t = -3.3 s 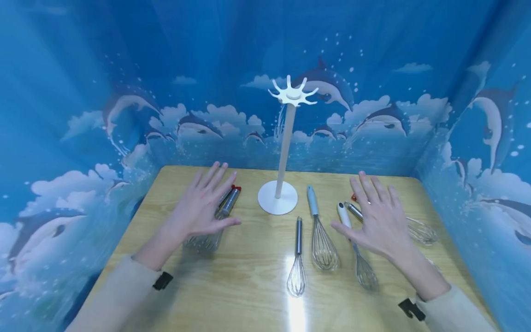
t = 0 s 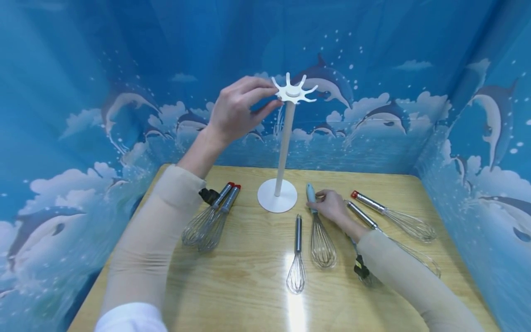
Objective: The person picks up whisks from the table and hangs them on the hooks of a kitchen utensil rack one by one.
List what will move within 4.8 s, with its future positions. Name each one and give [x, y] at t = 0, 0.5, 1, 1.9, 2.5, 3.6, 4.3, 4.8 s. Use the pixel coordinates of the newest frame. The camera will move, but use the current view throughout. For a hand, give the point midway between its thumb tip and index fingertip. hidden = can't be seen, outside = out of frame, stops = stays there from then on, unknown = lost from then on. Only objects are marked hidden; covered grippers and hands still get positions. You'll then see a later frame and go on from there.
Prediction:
light blue-handled whisk: [318, 224] [319, 222] [320, 213] [315, 187] [302, 173] [294, 161] [292, 158] [291, 154]
right hand: [312, 200] [313, 196] [316, 185] [315, 163] [304, 149] [296, 134] [293, 133] [291, 132]

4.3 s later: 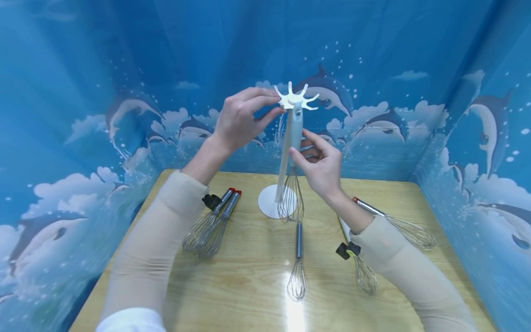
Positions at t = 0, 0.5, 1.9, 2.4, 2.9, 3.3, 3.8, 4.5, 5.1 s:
light blue-handled whisk: [294, 164] [293, 160] [292, 153] stops
right hand: [294, 139] [293, 139] [298, 139] [311, 156] [314, 181] [314, 199] [309, 217] [303, 232] [299, 236]

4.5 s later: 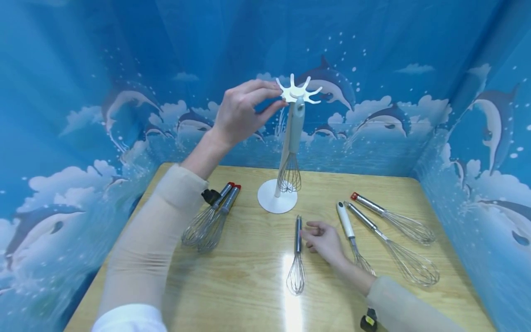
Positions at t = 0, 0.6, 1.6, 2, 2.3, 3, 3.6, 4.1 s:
small steel whisk: [298, 255] [297, 254] [301, 255] [301, 256] [302, 253] [308, 241] [319, 219] [323, 207]
right hand: [303, 228] [299, 232] [296, 235] [297, 235] [299, 231] [307, 217] [319, 195] [323, 181]

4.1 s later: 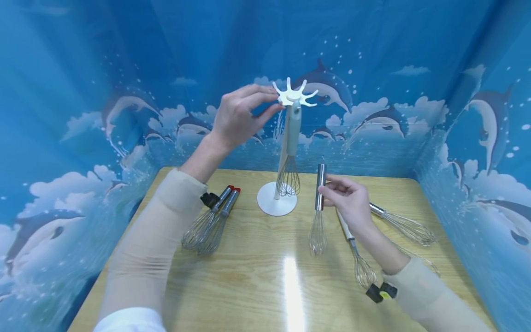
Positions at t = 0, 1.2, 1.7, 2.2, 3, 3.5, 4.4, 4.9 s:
small steel whisk: [319, 208] [315, 172] [318, 157] [315, 154] [308, 156] [304, 156] [290, 155] [281, 154]
left hand: [281, 102] [281, 102] [281, 102] [280, 102] [281, 101] [279, 100] [263, 98] [259, 97]
right hand: [320, 183] [317, 146] [320, 133] [315, 130] [307, 132] [304, 132] [289, 136] [282, 135]

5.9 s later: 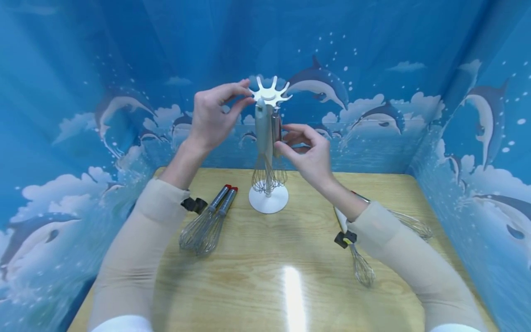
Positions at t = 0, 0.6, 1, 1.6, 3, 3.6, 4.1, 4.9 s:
white-handled whisk: [351, 242] [351, 242] [351, 242] [351, 242] [350, 239] [350, 236] [347, 228] [339, 220]
right hand: [281, 136] [325, 173] [335, 194] [345, 209] [342, 218] [340, 215] [337, 205] [330, 198]

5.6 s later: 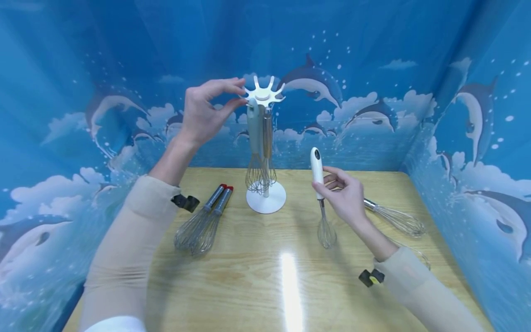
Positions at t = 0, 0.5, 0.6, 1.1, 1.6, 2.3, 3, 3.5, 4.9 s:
white-handled whisk: [321, 197] [313, 186] [312, 183] [304, 164] [301, 148] [295, 145] [290, 150] [287, 152] [278, 155]
right hand: [316, 175] [311, 163] [309, 161] [301, 143] [297, 126] [291, 124] [286, 128] [284, 131] [276, 138]

